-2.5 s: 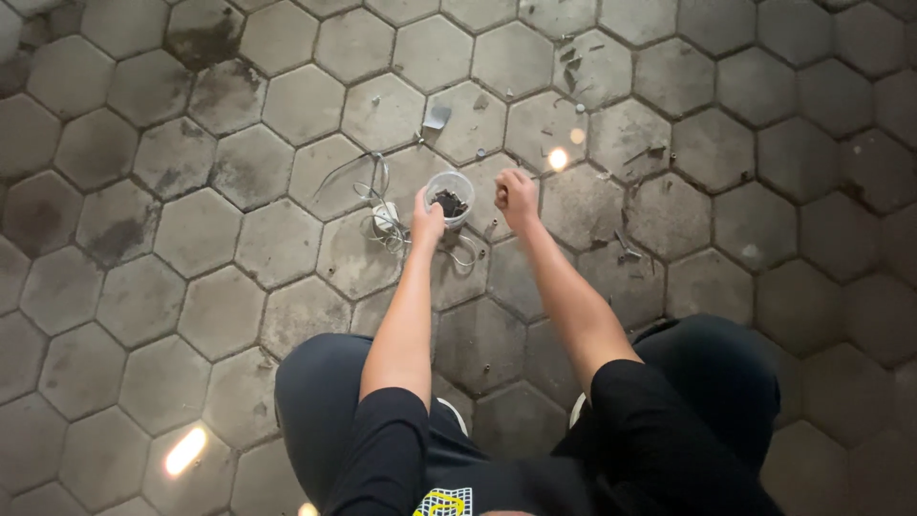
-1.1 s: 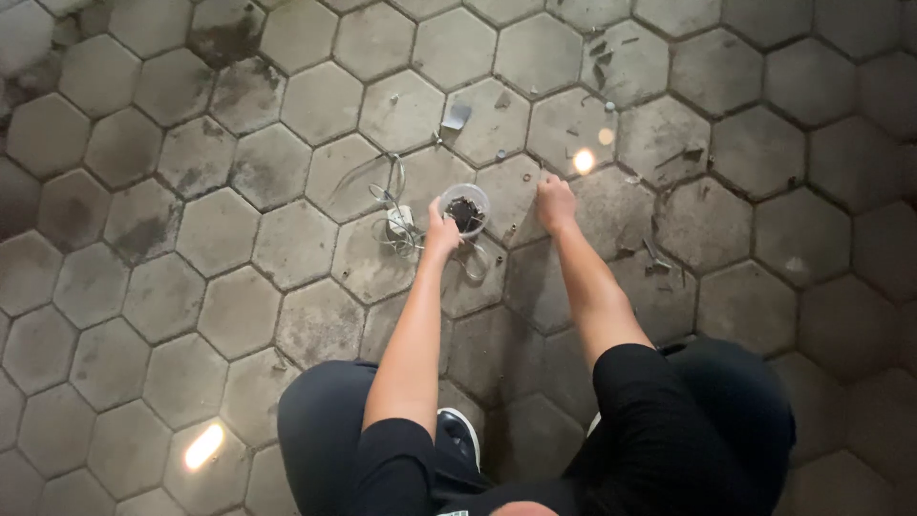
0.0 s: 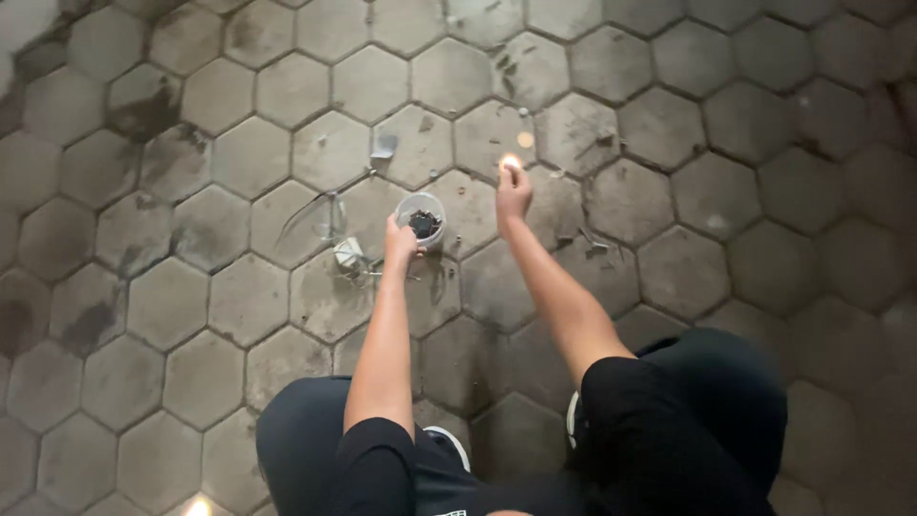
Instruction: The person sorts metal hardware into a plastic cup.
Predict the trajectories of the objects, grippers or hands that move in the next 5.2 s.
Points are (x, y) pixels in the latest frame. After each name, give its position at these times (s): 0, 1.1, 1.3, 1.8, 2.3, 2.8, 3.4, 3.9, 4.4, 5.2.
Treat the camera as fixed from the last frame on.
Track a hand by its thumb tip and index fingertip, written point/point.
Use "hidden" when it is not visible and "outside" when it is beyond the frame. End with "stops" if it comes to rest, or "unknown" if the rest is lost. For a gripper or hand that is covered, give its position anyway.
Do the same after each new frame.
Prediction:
clear plastic cup: (420, 219) (487, 210) (491, 209) (505, 205) (513, 202) (513, 200) (525, 207) (528, 209) (539, 225) (546, 232)
small dark metal piece: (565, 241) (565, 241) (565, 241) (565, 241) (565, 241) (556, 237) (557, 178) hidden hidden hidden
left hand: (407, 227)/(397, 208) (476, 214)/(470, 191) (479, 215)/(473, 191) (491, 204)/(494, 185) (500, 207)/(495, 183) (500, 204)/(497, 180) (511, 212)/(507, 187) (514, 213)/(509, 186) (525, 230)/(527, 206) (532, 237)/(528, 216)
right hand: (504, 167)/(502, 162) (538, 168)/(540, 159) (514, 167)/(513, 157) (587, 206)/(591, 199) (556, 240)/(557, 228) (561, 239)/(555, 234) (559, 165)/(559, 157) (580, 194)/(577, 184) (616, 279)/(620, 264) (590, 268)/(599, 253)

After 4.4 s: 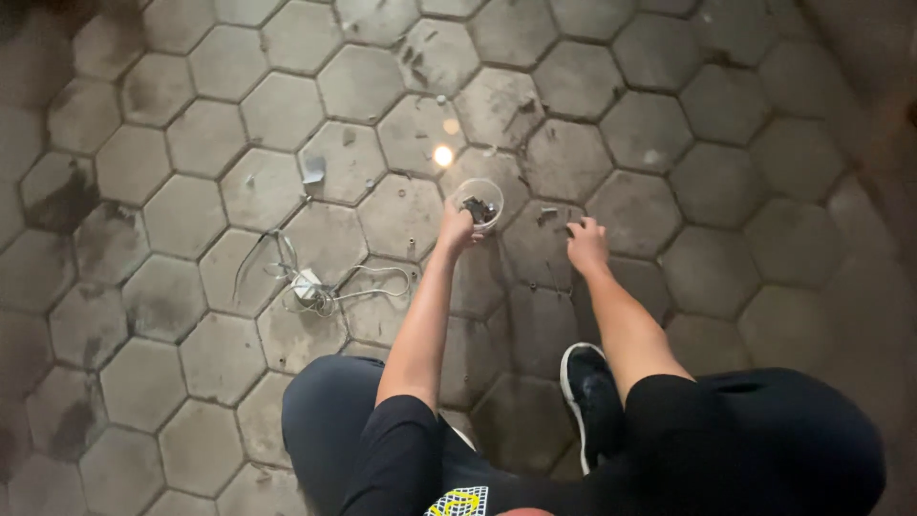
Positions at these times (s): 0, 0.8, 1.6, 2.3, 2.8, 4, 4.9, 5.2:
clear plastic cup: (479, 205) (488, 210) (494, 214) (501, 214) stops
short gray metal bar: (547, 214) (552, 218) (562, 184) hidden hidden hidden hidden hidden
left hand: (467, 213)/(463, 189) (475, 219)/(466, 199) (480, 218)/(474, 198) (489, 227)/(483, 197) (490, 223)/(485, 197) stops
right hand: (567, 237)/(568, 221) (541, 232)/(545, 216) (548, 190)/(547, 186) (561, 238)/(565, 218) (563, 233)/(568, 231) (551, 232)/(546, 232) (522, 205)/(520, 199) (557, 250)/(565, 230)

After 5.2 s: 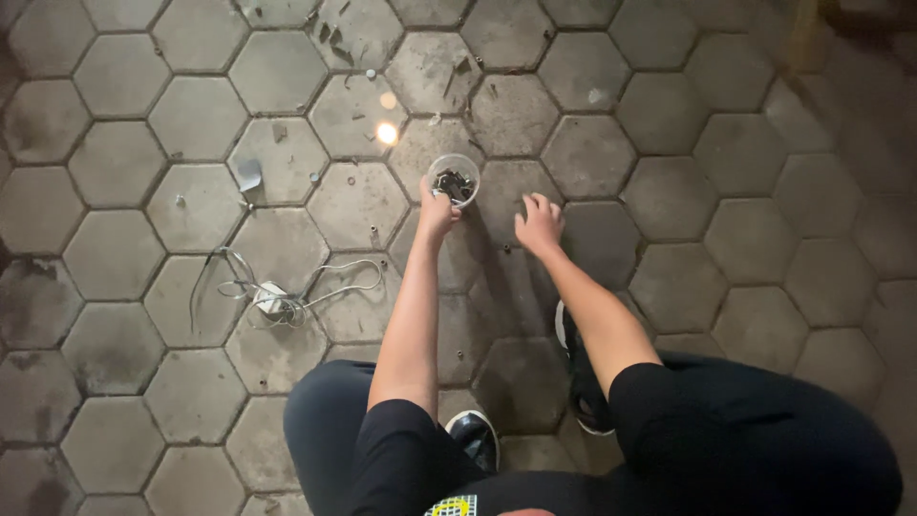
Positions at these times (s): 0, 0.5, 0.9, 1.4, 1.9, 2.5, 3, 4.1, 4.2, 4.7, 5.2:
clear plastic cup: (454, 181) (476, 198) (478, 201) (477, 199) (479, 198) (479, 194) (388, 182) (363, 198) (369, 196) (377, 174) (388, 182)
left hand: (444, 191)/(428, 168) (462, 203)/(463, 179) (462, 212)/(463, 183) (460, 207)/(459, 180) (461, 208)/(458, 181) (461, 203)/(460, 176) (378, 199)/(367, 180) (356, 214)/(332, 200) (360, 213)/(336, 195) (365, 190)/(346, 165) (375, 197)/(353, 186)
right hand: (515, 211)/(520, 189) (520, 227)/(524, 225) (516, 162)/(513, 161) (519, 198)/(519, 180) (518, 194)/(521, 194) (510, 165)/(504, 166) (457, 163)/(454, 162) (357, 180)/(353, 169) (367, 175)/(360, 165) (444, 143)/(439, 131) (405, 168)/(401, 154)

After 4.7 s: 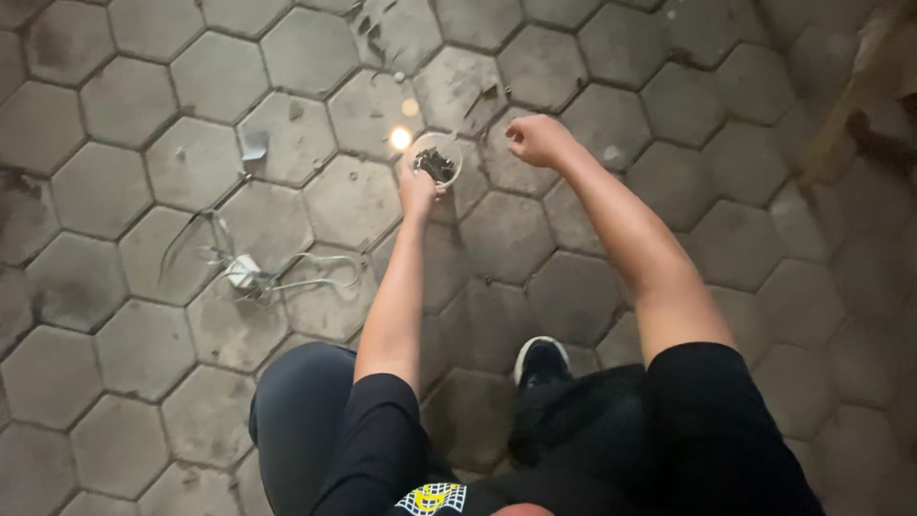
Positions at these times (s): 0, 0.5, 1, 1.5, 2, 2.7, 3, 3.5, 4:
clear plastic cup: (436, 161) (443, 170) (436, 186) (436, 179) (438, 180) (435, 176) (439, 184) stops
triangular metal scrap: (490, 92) (490, 92) (490, 92) (490, 92) (490, 92) (490, 92) (492, 111) (495, 143) (461, 159)
long thin metal rod: (473, 105) (473, 105) (473, 105) (473, 105) (473, 105) (473, 105) (478, 122) (487, 152) (458, 164)
left hand: (422, 172)/(408, 147) (428, 181)/(410, 167) (424, 191)/(409, 179) (420, 187)/(406, 172) (421, 190)/(411, 170) (418, 186)/(404, 164) (423, 191)/(410, 170) stops
right hand: (509, 143)/(505, 132) (460, 163)/(458, 150) (452, 180)/(450, 167) (470, 192)/(468, 165) (473, 184)/(477, 184) (489, 139)/(485, 133) (492, 160)/(473, 134) (488, 152)/(489, 146) (457, 162)/(456, 154)

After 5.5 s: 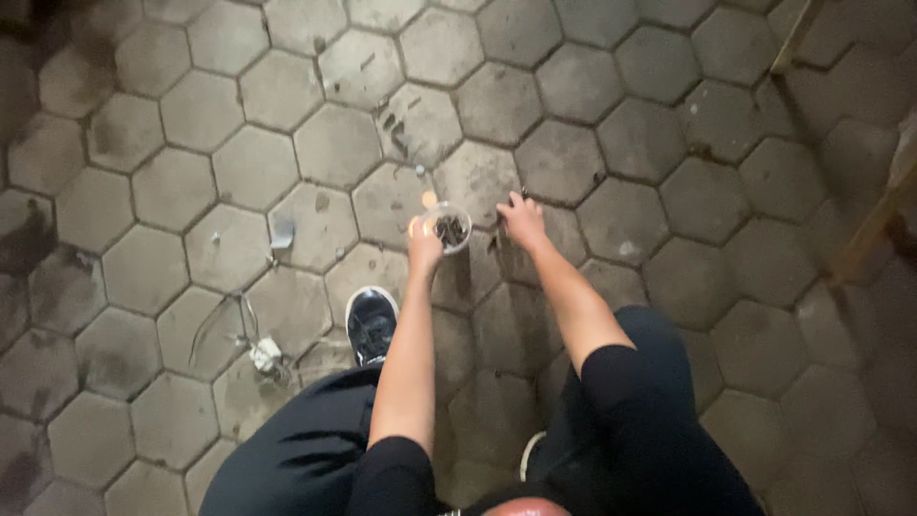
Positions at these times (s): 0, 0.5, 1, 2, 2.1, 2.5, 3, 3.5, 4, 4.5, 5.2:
clear plastic cup: (447, 228) (448, 228) (449, 225) (444, 232) (444, 232) (442, 231) (405, 221) (378, 206) (398, 199) (393, 202) (396, 187)
flat dark metal strip: (400, 145) (400, 145) (400, 145) (400, 145) (400, 145) (400, 145) (400, 145) (400, 145) (400, 145) (400, 145) (413, 175)
left hand: (428, 221)/(425, 211) (434, 223)/(428, 212) (432, 226)/(422, 208) (434, 227)/(425, 213) (435, 224)/(426, 211) (432, 232)/(424, 211) (400, 235)/(381, 222) (372, 221)/(349, 206) (384, 210)/(372, 185) (385, 215)/(366, 195) (388, 205)/(367, 179)
right hand: (506, 218)/(497, 205) (484, 196)/(488, 190) (485, 207)/(483, 199) (489, 223)/(489, 220) (489, 213)/(493, 212) (457, 197)/(458, 195) (455, 199)/(451, 190) (445, 219)/(447, 181) (451, 202)/(451, 193) (432, 167)/(435, 162) (421, 172)/(432, 167)

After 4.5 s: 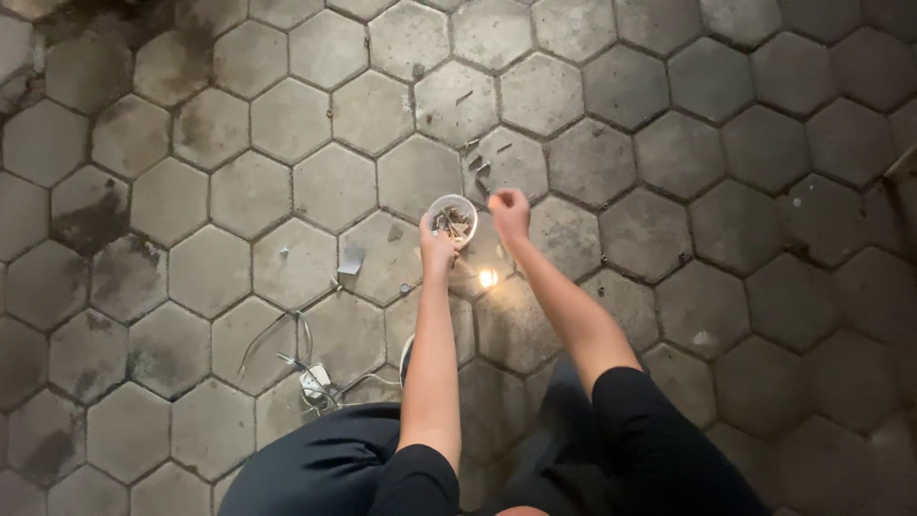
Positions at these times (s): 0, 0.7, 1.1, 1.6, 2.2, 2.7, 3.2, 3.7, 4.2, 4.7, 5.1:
clear plastic cup: (451, 222) (459, 208) (458, 209) (454, 203) (461, 199) (471, 198) (469, 201) (482, 213) stops
small dark metal wedge: (484, 172) (484, 172) (484, 172) (483, 194) hidden hidden hidden hidden hidden hidden hidden
short dark metal plate: (476, 163) (476, 163) (476, 163) (476, 163) (476, 163) (506, 188) (467, 205) hidden hidden hidden hidden
metal bolt: (471, 145) (471, 145) (471, 145) (471, 145) (471, 145) (471, 145) (471, 145) (493, 162) (508, 174) (497, 190) (483, 203)
left hand: (442, 233)/(427, 211) (449, 224)/(433, 197) (447, 221)/(432, 196) (443, 215)/(430, 190) (447, 211)/(436, 182) (453, 210)/(446, 180) (452, 208)/(445, 182) (462, 224)/(460, 189) stops
right hand: (493, 195)/(496, 190) (482, 198)/(493, 195) (495, 196)/(503, 194) (477, 177)/(476, 172) (494, 163)/(496, 147) (504, 173)/(508, 171) (484, 178)/(479, 177) (494, 174)/(485, 155) (502, 172)/(505, 166) (506, 175)/(506, 169) (499, 178)/(490, 179)

